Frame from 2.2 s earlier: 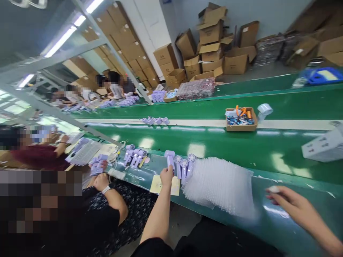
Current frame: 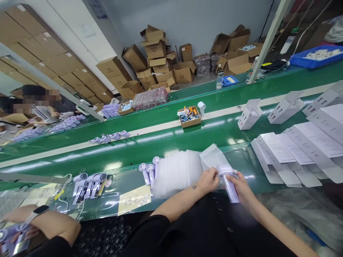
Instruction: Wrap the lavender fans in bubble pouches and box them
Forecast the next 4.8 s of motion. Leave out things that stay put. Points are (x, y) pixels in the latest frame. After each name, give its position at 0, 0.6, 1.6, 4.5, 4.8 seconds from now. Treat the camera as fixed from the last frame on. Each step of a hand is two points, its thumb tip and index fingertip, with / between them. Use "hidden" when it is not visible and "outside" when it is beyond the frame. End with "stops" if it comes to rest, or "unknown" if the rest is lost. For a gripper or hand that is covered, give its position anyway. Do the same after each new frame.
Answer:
lavender handheld fan: (229, 183) (239, 180) (231, 166) hidden hidden
bubble pouch: (215, 161) (230, 168) (227, 164) hidden hidden
lavender handheld fan: (145, 173) (145, 173) (145, 173) (141, 174) (159, 158)
left hand: (216, 175)/(218, 173) (224, 169)/(220, 162) (229, 165)/(228, 163) (144, 179)/(143, 181) (161, 167)/(163, 169)
right hand: (224, 175)/(229, 170) (241, 174)/(246, 178) (260, 160)/(264, 162) (209, 168)/(210, 166) (196, 160)/(195, 160)

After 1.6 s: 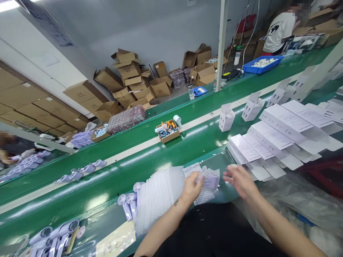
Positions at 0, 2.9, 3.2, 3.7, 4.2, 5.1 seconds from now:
lavender handheld fan: (125, 206) (119, 210) (135, 188) (226, 178) (215, 195) (211, 191)
bubble pouch: (204, 195) (204, 195) (204, 195) (199, 183) (195, 175) (200, 169)
left hand: (204, 179)/(204, 176) (124, 216)/(123, 219) (138, 198)/(142, 199) (204, 203)/(204, 201) (198, 184)/(201, 183) (201, 188)/(202, 186)
right hand: (229, 167)/(234, 168) (190, 184)/(191, 181) (174, 180)/(175, 179) (227, 172)/(226, 170) (210, 189)/(209, 185) (208, 184)/(209, 184)

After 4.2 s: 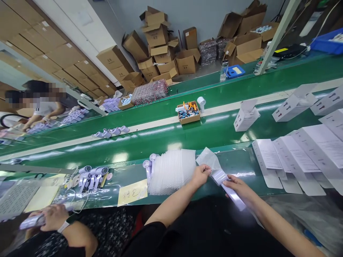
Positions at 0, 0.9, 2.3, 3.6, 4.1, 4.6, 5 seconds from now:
lavender handheld fan: (228, 188) (225, 183) (206, 160) (222, 147) hidden hidden hidden
bubble pouch: (209, 163) (216, 159) (205, 158) (223, 146) hidden hidden hidden
white product box: hidden (263, 164) (245, 161) (221, 146) (245, 114) stops
lavender handheld fan: hidden hidden (129, 173) (129, 173) (123, 177) (124, 176) (173, 167)
left hand: (211, 172)/(213, 172) (214, 177)/(215, 175) (200, 155)/(197, 151) (219, 167)/(215, 155) (134, 176)/(139, 178) (133, 176)/(133, 180) (174, 173)/(179, 174)
right hand: (223, 181)/(222, 177) (222, 175)/(223, 176) (248, 170)/(252, 173) (225, 152)/(227, 141) unknown

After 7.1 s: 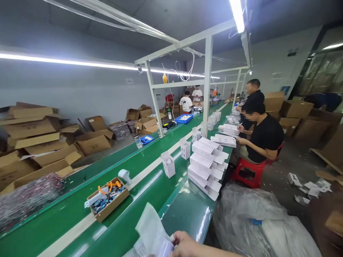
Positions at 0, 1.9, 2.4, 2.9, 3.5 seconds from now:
lavender handheld fan: (164, 249) hidden hidden (158, 213) (163, 209)
bubble pouch: (152, 230) hidden hidden (150, 217) (163, 211)
white product box: (210, 145) (213, 146) (181, 185) (179, 200) (175, 221)
right hand: outside/(170, 246) (207, 158)/(212, 156) (190, 187)/(190, 185) unknown

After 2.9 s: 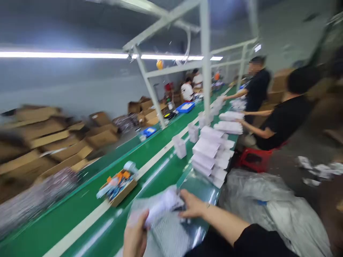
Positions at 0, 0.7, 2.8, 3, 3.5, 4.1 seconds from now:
lavender handheld fan: (161, 205) (170, 203) hidden hidden hidden hidden
bubble pouch: (155, 206) (168, 200) hidden hidden hidden hidden
white product box: (185, 188) (184, 206) (176, 153) stops
lavender handheld fan: outside outside hidden (203, 217) (201, 230) (196, 234)
bubble pouch: hidden hidden (171, 235) (172, 234) (170, 223) (173, 204)
left hand: (149, 210)/(146, 210) (164, 202)/(159, 201) outside/(184, 253) (184, 256)/(185, 254) (177, 226)/(180, 227) (173, 237)/(175, 233)

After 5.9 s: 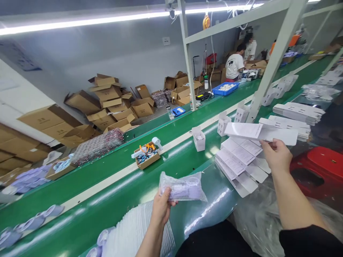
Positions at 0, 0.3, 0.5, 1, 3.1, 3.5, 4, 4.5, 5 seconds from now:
lavender handheld fan: (185, 189) (174, 187) (171, 188) (178, 195) hidden hidden hidden hidden hidden
bubble pouch: (182, 187) (172, 186) (168, 187) (175, 194) hidden hidden hidden hidden hidden
white product box: (258, 132) (203, 170) (193, 193) (198, 196) (192, 147) stops
lavender handheld fan: outside outside outside outside outside (171, 212) (200, 216) (204, 229) (197, 243)
bubble pouch: hidden hidden hidden hidden (154, 233) (158, 227) (171, 219) (175, 209) (176, 205)
left hand: (171, 186)/(172, 187) (156, 191)/(158, 186) (163, 193)/(159, 193) (168, 196)/(166, 194) outside outside/(165, 244) (173, 245)/(172, 243) (179, 228)/(179, 229) (183, 224)/(183, 221)
right hand: (260, 141)/(266, 140) (200, 190)/(197, 186) (190, 204)/(187, 191) (192, 200)/(189, 184) (165, 207)/(169, 201) (165, 207)/(167, 204) (195, 211)/(197, 210) (197, 224)/(197, 219) (188, 235)/(190, 229)

